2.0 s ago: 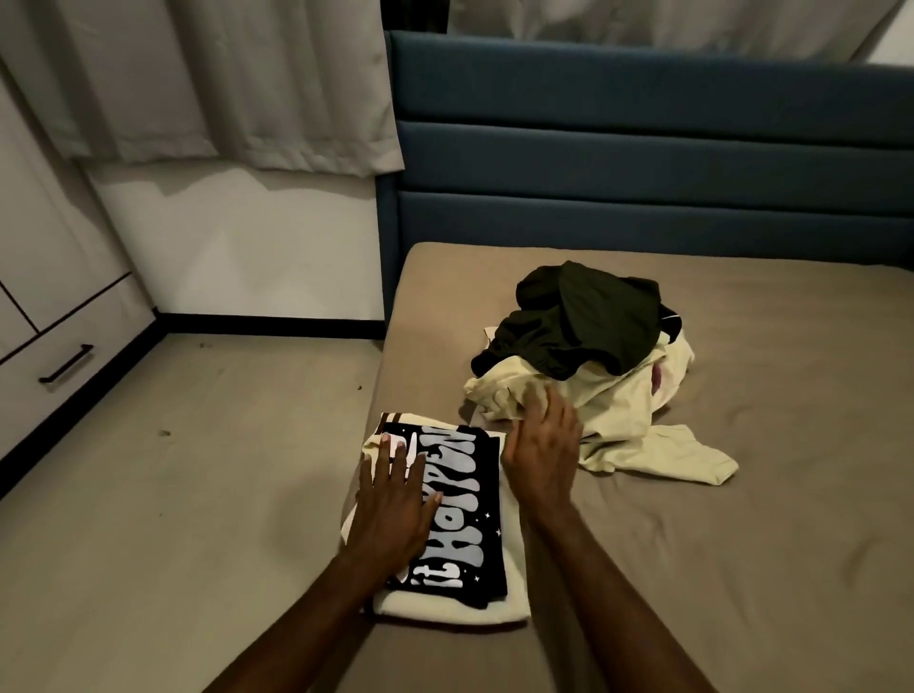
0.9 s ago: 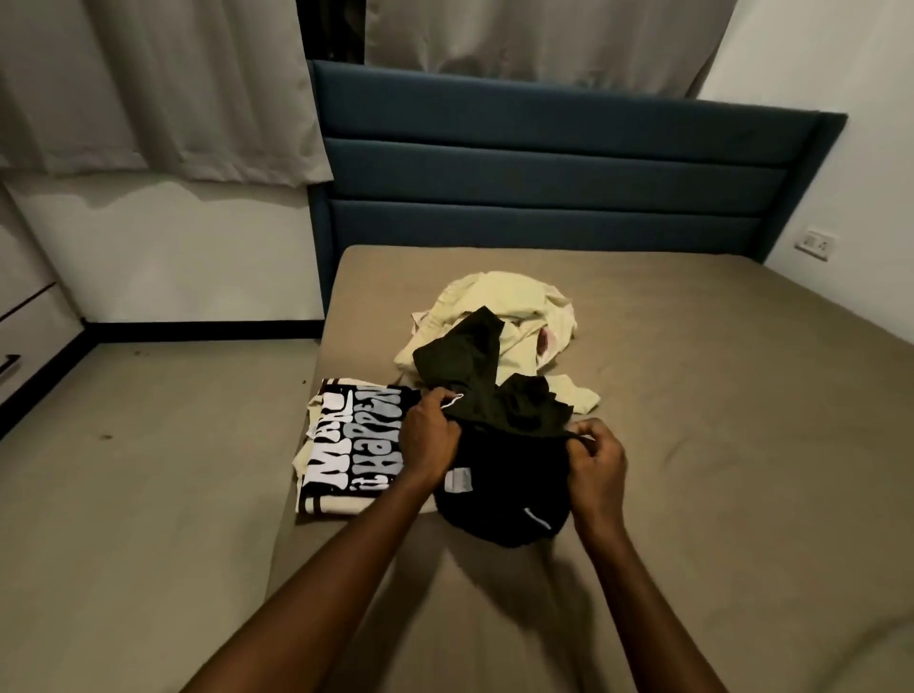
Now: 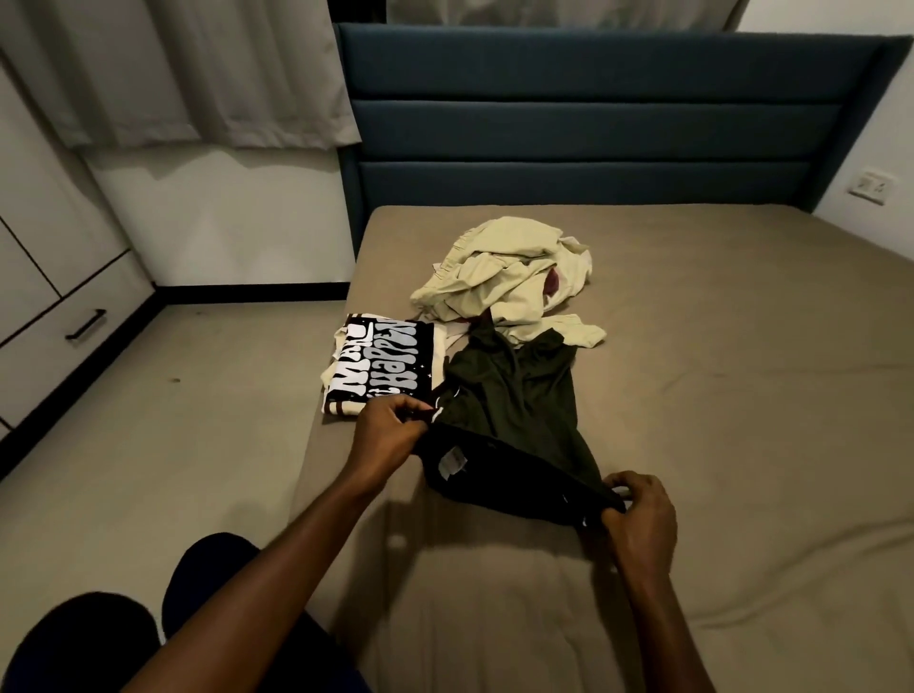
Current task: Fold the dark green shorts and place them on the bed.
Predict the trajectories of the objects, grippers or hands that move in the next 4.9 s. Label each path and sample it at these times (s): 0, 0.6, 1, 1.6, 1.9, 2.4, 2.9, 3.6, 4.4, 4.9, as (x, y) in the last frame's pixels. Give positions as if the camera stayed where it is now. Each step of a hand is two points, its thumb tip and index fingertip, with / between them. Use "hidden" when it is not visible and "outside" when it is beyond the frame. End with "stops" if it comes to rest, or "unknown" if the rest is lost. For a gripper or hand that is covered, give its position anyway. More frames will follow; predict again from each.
dark green shorts: (514, 426) (514, 418) (470, 421) (453, 424) (475, 423) (546, 288) (678, 171) (596, 521) (596, 550) (604, 532)
left hand: (431, 425)/(432, 417) (453, 358)/(437, 380) (358, 373)/(367, 391) (328, 414)/(327, 429) (350, 407)/(351, 404) (452, 184)/(454, 191) (538, 82)/(552, 65) (439, 579)/(462, 538) (455, 603)/(443, 567) (462, 553)/(450, 523)
right hand: (599, 521)/(602, 485) (556, 487)/(576, 469) (584, 499)/(576, 498) (502, 542)/(521, 524) (581, 505)/(584, 475) (718, 232)/(698, 219) outside outside outside (742, 691)/(787, 659)

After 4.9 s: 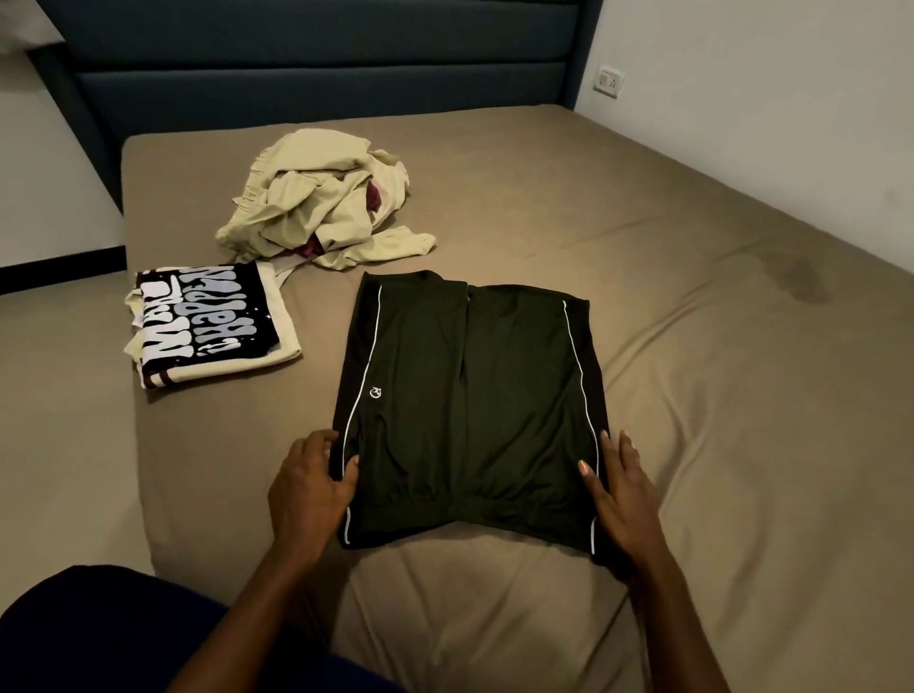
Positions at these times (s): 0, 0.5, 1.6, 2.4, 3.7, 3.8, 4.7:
dark green shorts: (468, 409) (468, 409) (468, 409) (474, 360) (546, 418) (543, 419) (536, 428)
left hand: (357, 462)/(336, 442) (411, 349)/(393, 329) (346, 465)/(333, 479) (374, 479)/(356, 477) (546, 460)/(528, 442) (513, 485)/(485, 437) (495, 534)/(493, 471)
right hand: (583, 464)/(605, 433) (533, 331)/(546, 313) (333, 330)/(357, 302) (369, 296)/(374, 296) (586, 353)/(608, 347) (591, 383)/(609, 377) (610, 519)/(607, 530)

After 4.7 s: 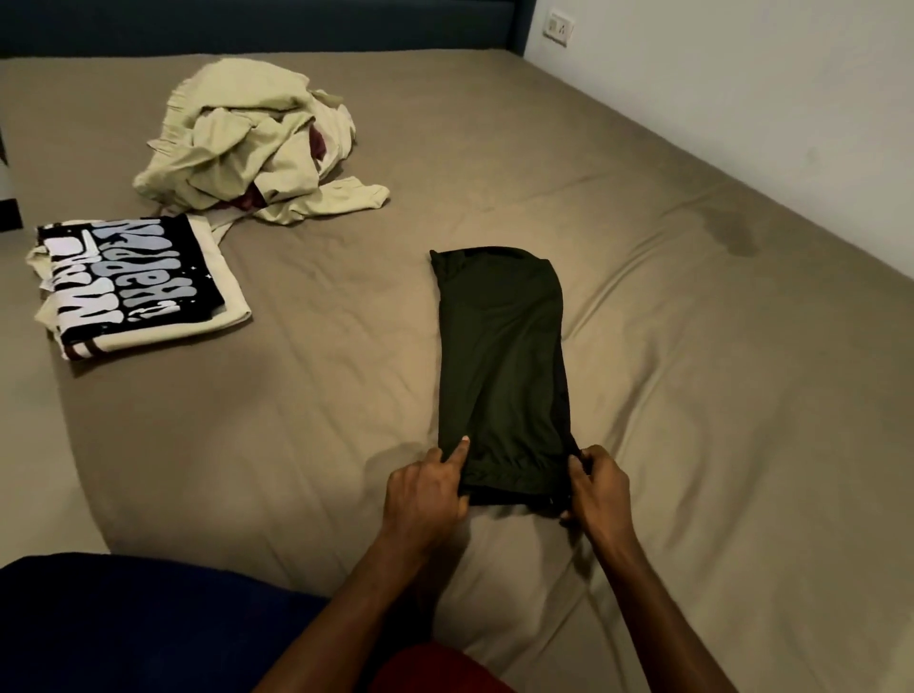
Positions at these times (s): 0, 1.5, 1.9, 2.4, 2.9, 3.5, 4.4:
dark green shorts: (503, 379) (498, 398) (498, 398) (494, 375) (495, 374) (497, 384) (503, 395)
left hand: (469, 480)/(464, 421) (448, 381)/(432, 355) (462, 297)/(445, 278) (444, 260)/(440, 267) (443, 255)/(434, 271) (435, 280)/(410, 272) (475, 460)/(460, 420)
right hand: (574, 457)/(572, 468) (524, 394)/(537, 364) (522, 292)/(525, 275) (548, 289)/(558, 280) (544, 278)/(546, 280) (556, 270)/(556, 278) (560, 396)/(579, 396)

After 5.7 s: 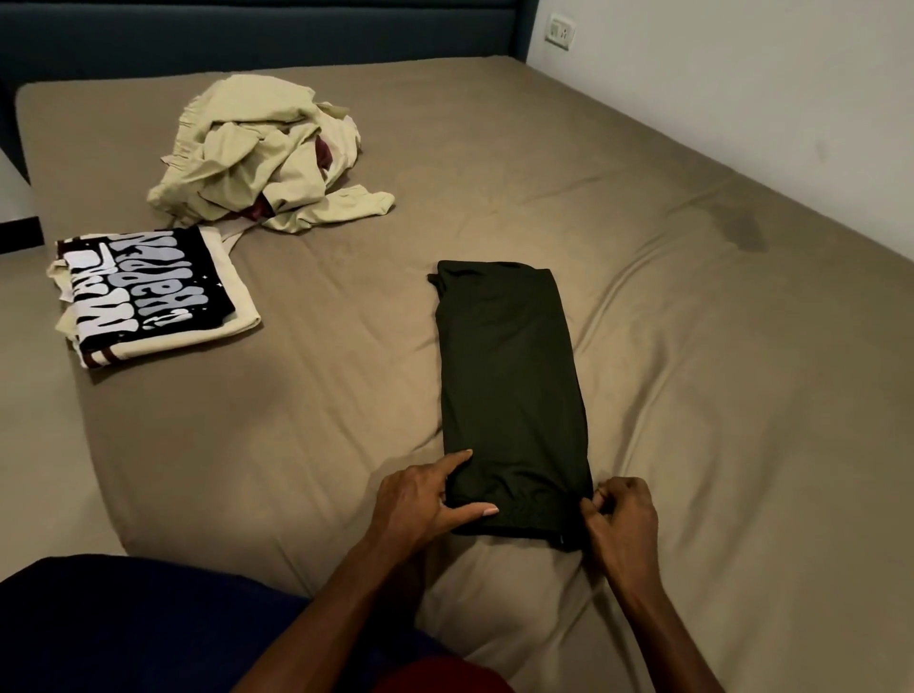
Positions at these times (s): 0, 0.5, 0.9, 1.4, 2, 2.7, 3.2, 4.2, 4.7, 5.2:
dark green shorts: (513, 400) (512, 395) (514, 362) (504, 308) (493, 389) (493, 414) (492, 417) (476, 387) (456, 424) (453, 422)
left hand: (495, 508)/(469, 444) (434, 464)/(444, 409) (453, 429)/(474, 413) (465, 318)/(462, 322) (435, 398)/(443, 405) (423, 482)/(399, 463) (399, 486)/(388, 458) (381, 295)/(375, 275) (380, 357)/(359, 338) (440, 419)/(418, 372)
right hand: (587, 508)/(595, 512) (597, 477)/(580, 432) (578, 408)/(562, 411) (547, 311)/(545, 319) (565, 408)/(556, 429) (564, 508)/(581, 484) (595, 502)/(586, 497) (588, 327)/(578, 309) (537, 359)/(552, 355) (474, 407)/(493, 370)

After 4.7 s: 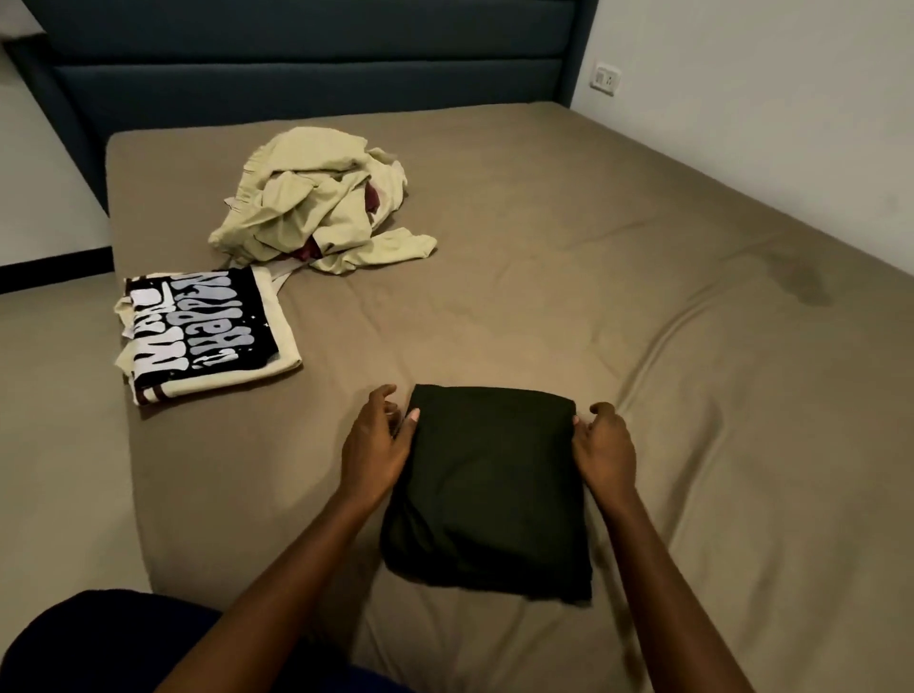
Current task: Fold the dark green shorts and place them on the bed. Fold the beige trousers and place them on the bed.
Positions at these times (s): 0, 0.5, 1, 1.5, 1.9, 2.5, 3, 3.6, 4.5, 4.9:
dark green shorts: (490, 486) (486, 483) (493, 486) (475, 491) (326, 466) (289, 467) (270, 462) stops
beige trousers: (308, 196) (308, 196) (308, 196) (308, 196) (308, 196) (308, 196) (308, 196) (308, 196) (301, 180) (345, 226)
left hand: (415, 410)/(395, 388) (473, 480)/(453, 426) (443, 463)/(397, 458) (428, 446)/(406, 448) (253, 439)/(235, 425) (223, 481)/(167, 475) (270, 453)/(207, 416) (280, 455)/(214, 410) (289, 250)/(273, 230) (329, 235)/(330, 245)
right hand: (578, 420)/(593, 415) (509, 468)/(530, 428) (552, 456)/(583, 456) (514, 451)/(519, 431) (367, 416)/(372, 390) (340, 422)/(340, 399) (290, 439)/(321, 390) (291, 431)/(318, 390) (288, 198)/(287, 199) (394, 308)/(391, 297)

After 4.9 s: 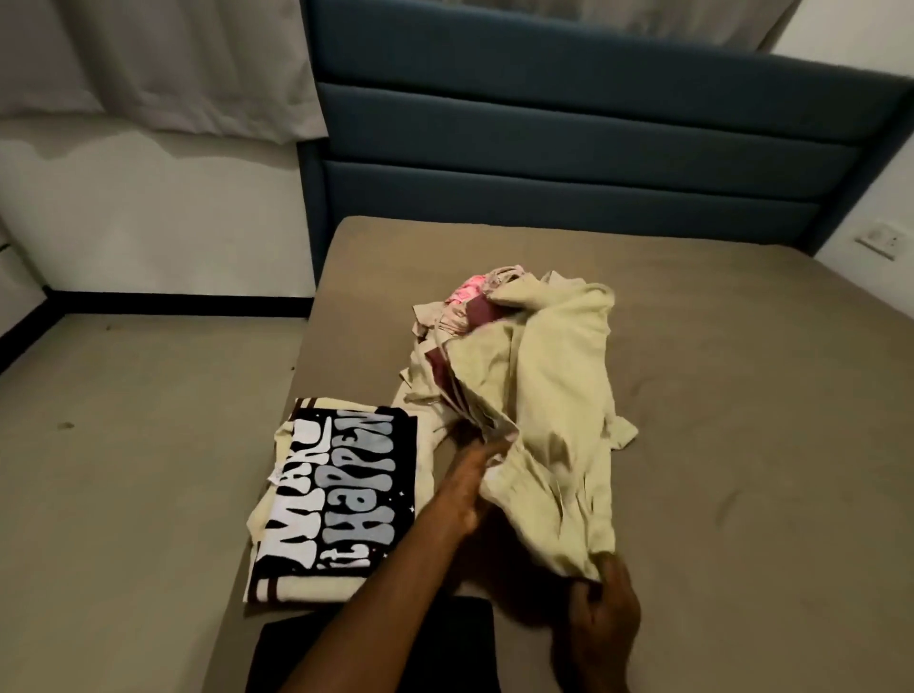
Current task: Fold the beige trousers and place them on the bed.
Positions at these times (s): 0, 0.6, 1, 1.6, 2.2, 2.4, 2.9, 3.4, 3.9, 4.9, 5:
beige trousers: (543, 414) (691, 635) outside outside outside outside (888, 615) outside outside outside outside
left hand: (528, 444)/(521, 446) outside outside outside outside outside (769, 415)/(820, 410) outside outside outside outside
right hand: (585, 576)/(581, 547) outside outside outside outside outside outside unknown

